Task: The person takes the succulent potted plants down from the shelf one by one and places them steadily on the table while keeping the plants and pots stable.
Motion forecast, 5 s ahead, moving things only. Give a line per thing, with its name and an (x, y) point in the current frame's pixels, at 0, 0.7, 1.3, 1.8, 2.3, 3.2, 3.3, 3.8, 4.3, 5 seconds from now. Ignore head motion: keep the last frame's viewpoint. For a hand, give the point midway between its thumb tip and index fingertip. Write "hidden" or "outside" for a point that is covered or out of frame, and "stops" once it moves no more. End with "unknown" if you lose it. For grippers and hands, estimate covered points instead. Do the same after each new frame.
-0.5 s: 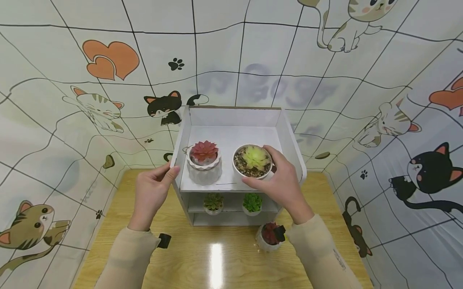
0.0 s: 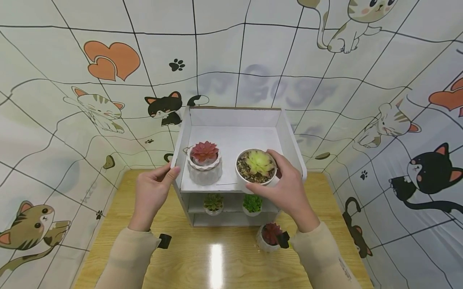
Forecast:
yellow-green succulent in white pot with pebbles: (256, 169) (260, 179) (256, 189) (256, 195) (254, 202) (251, 213) (251, 214) (250, 220) (250, 223) (250, 229)
right hand: (260, 167) (263, 177) (261, 188) (260, 193) (258, 200) (253, 212) (253, 213) (252, 220) (252, 222) (253, 229)

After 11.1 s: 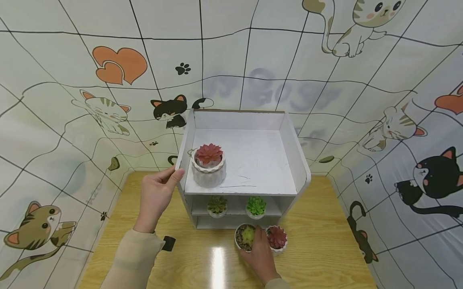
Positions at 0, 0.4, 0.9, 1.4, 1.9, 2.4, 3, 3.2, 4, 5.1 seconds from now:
right hand: (252, 238) (252, 239) (253, 237) (253, 236) (255, 229) (257, 226) (264, 221) (268, 217) (285, 200) (310, 184)

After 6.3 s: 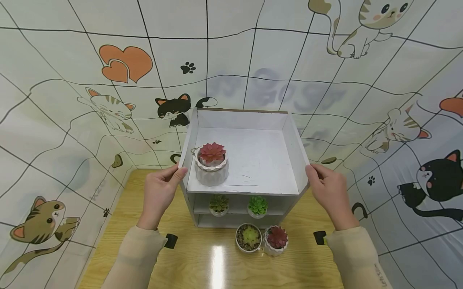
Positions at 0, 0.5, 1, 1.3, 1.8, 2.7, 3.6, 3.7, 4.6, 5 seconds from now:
left hand: (187, 166) (187, 166) (188, 165) (189, 165) (191, 158) (213, 153) (218, 158) (218, 159) (215, 163) (216, 162)

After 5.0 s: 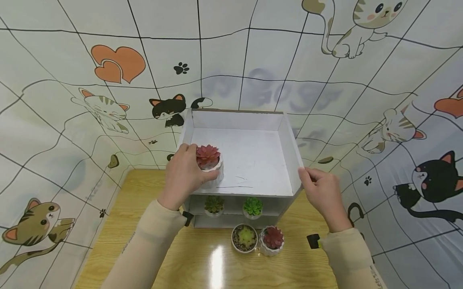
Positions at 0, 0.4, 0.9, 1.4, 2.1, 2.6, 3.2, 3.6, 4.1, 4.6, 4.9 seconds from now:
red succulent in white pot with braided rim: (206, 164) (208, 164) (209, 165) (209, 167) (209, 173) (206, 180) (203, 190) (202, 194) (198, 201) (196, 208) (194, 211)
left hand: (210, 163) (212, 164) (213, 167) (214, 167) (215, 173) (212, 179) (209, 190) (207, 195) (204, 201) (201, 207) (199, 210)

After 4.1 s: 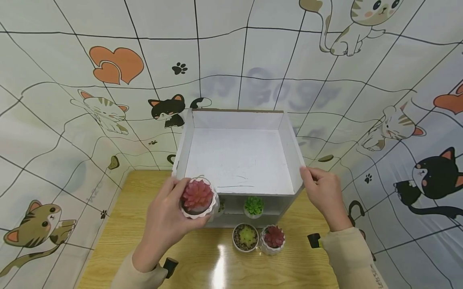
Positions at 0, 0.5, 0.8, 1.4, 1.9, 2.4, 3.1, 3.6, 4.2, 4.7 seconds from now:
red succulent in white pot with braided rim: (198, 201) (196, 207) (194, 211) (196, 217) (195, 221) (195, 224) (196, 229) (195, 231) (197, 234) (200, 236)
left hand: (204, 200) (200, 207) (199, 210) (200, 216) (200, 220) (201, 224) (200, 229) (199, 230) (200, 233) (203, 235)

